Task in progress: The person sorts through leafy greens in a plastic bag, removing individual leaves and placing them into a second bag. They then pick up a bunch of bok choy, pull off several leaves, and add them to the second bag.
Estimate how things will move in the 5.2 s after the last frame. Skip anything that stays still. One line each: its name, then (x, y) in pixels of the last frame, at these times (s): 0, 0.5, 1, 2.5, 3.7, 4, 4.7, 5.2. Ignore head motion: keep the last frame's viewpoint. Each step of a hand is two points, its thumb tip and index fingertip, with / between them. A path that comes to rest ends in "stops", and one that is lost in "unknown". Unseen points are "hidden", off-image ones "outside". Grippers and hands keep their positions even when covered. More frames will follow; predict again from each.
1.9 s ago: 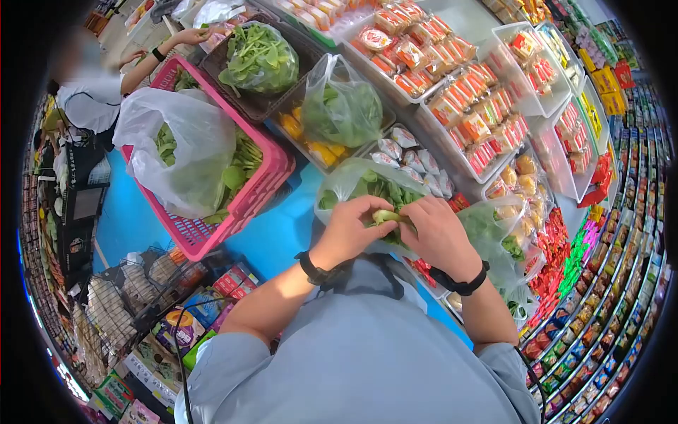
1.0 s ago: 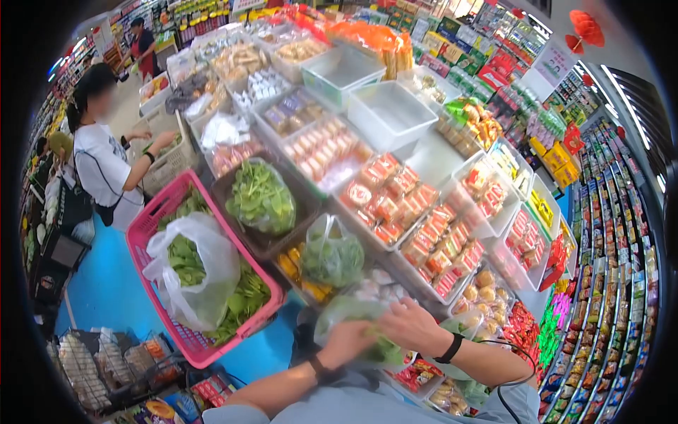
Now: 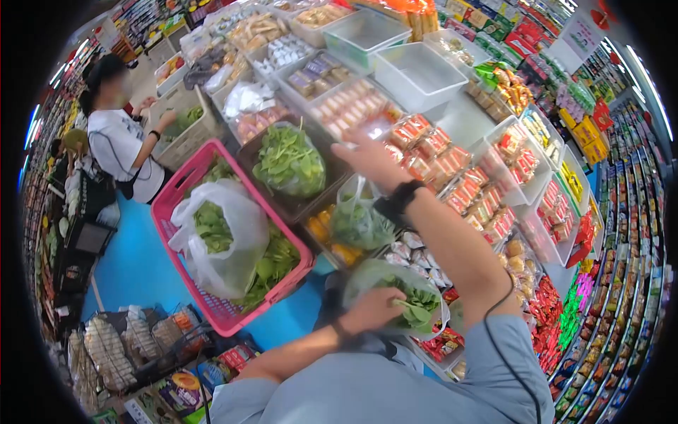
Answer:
bok choy bunch: hidden (421, 305) (415, 308) (441, 308) (436, 302) (429, 290) (398, 272) (340, 263)
broad bok choy leaf: hidden hidden hidden hidden (441, 310) (438, 345) (477, 255) (314, 158)
left hand: (402, 308)/(401, 298) (405, 304)/(405, 294) (396, 300)/(397, 290) (421, 325)/(421, 315) (421, 328)/(421, 317) (421, 322)/(424, 311) (390, 306)/(395, 300) (347, 304)/(349, 292)
right hand: (340, 146)/(351, 136) (455, 258)/(455, 249) (438, 324)/(457, 302) (441, 322)/(436, 326) (433, 337)/(436, 331) (429, 343)/(430, 338) (449, 293)/(451, 280) (329, 176)/(338, 171)

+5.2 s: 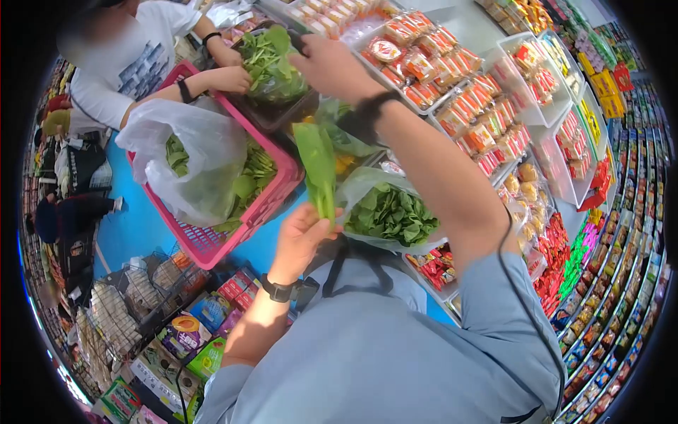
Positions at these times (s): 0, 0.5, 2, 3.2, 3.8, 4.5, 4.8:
bok choy bunch: (317, 167) (343, 172) (285, 179) (449, 247) (397, 266) hidden hidden
left hand: (326, 220)/(330, 204) (360, 212)/(359, 190) (306, 213)/(307, 199) (398, 268)/(401, 258) (389, 285)/(393, 277) (387, 293)/(398, 280) (388, 293)/(397, 276)
right hand: (297, 61)/(311, 57) (368, 204)/(373, 198) (309, 142)/(313, 132) (435, 251)/(438, 233) (401, 266)/(396, 255) (401, 263)/(399, 257) (423, 265)/(423, 255)

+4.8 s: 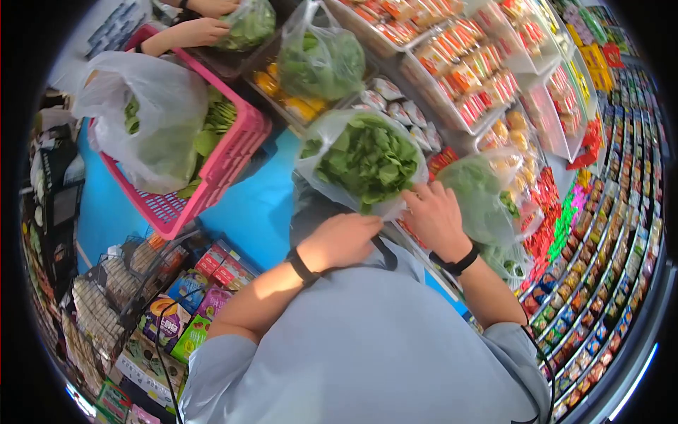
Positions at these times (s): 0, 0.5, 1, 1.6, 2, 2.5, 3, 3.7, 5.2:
clear plastic bag full of leafy greens: (362, 161) (369, 159) (369, 160) (396, 154) (413, 156) (409, 153) (408, 151) (401, 149) (387, 151)
left hand: (369, 247)/(378, 226) (379, 248)/(387, 224) (413, 257)/(429, 240) (422, 183)/(422, 175) (413, 184)/(410, 174) (414, 158)/(422, 142) (407, 153)/(409, 146) (413, 200)/(419, 189) (322, 152)/(308, 139)
right hand: (408, 212)/(408, 200) (418, 200)/(433, 187) (427, 194)/(441, 176) (486, 197)/(462, 178) (511, 195)/(480, 178) (512, 186)/(482, 171) (506, 187)/(479, 178) (500, 187)/(474, 181) (463, 177)/(460, 179)

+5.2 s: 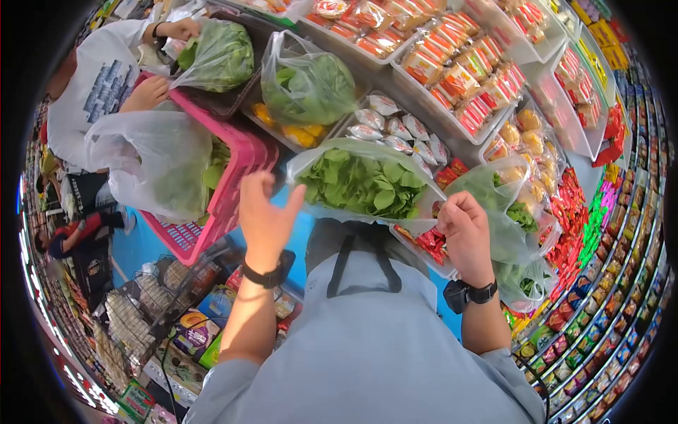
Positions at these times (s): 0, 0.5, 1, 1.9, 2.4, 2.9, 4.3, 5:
clear plastic bag full of leafy greens: (363, 182) (358, 183) (358, 185) (347, 178) (354, 177) (357, 166) (360, 177) (377, 179)
left hand: (298, 190)/(283, 180) (268, 179)/(286, 182) (255, 188)/(280, 196) (239, 178)/(267, 174) (241, 168)/(280, 162) (251, 146)/(292, 138) (386, 237)/(387, 208) (363, 154)/(365, 114)
right hand: (448, 204)/(446, 206) (425, 191)/(426, 174) (336, 226)/(325, 208) (312, 224)/(310, 208) (323, 222)/(312, 204) (331, 203)/(330, 190) (451, 186)/(448, 171) (439, 203)/(450, 158)

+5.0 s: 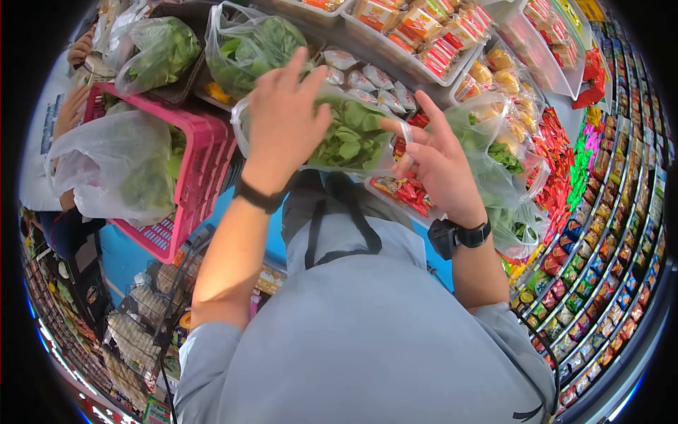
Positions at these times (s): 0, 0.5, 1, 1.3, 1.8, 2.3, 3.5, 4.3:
clear plastic bag full of leafy greens: (339, 132) (324, 143) (398, 67) (388, 67) (387, 73) (379, 68) stops
clear plastic bag partly filled with greens: (493, 152) (493, 152) (493, 152) (493, 152) (493, 152) (493, 152) (459, 163) (459, 164)
left hand: (317, 106)/(314, 63) (259, 98)/(268, 112) outside outside outside outside (493, 211)/(500, 206) (476, 186)/(472, 182)
right hand: (410, 145)/(416, 97) (395, 199)/(387, 165) (489, 126)/(492, 108) (480, 107)/(486, 96) (491, 85)/(489, 80) (524, 169)/(523, 160) (496, 196)/(500, 195) (504, 206)/(506, 204)

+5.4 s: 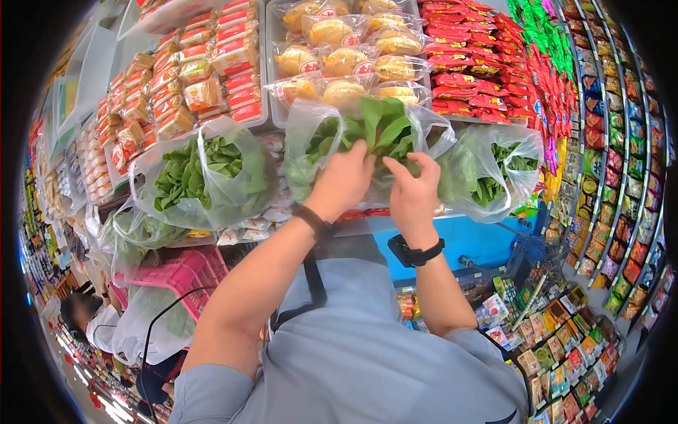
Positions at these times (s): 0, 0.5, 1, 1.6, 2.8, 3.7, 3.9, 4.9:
clear plastic bag partly filled with greens: (360, 148) (359, 150) (357, 154) (357, 160) (361, 152) (360, 152) (354, 149) (334, 175)
long green leafy sprig: hidden hidden hidden (356, 156) (339, 150) (235, 193) (170, 220) (81, 292)
left hand: (372, 160)/(362, 156) (367, 169)/(364, 164) (366, 184)/(366, 176) (359, 200)/(359, 187) (340, 180)/(347, 180) (256, 241)/(257, 227) (201, 258)/(198, 244) (84, 284)/(86, 280)
right hand: (400, 177)/(390, 158) (376, 167)/(382, 161) (382, 170)/(387, 165) (380, 179)/(386, 169) (374, 186)/(382, 181) (372, 189)/(376, 165) (367, 192)/(377, 169) (363, 219)/(376, 213)

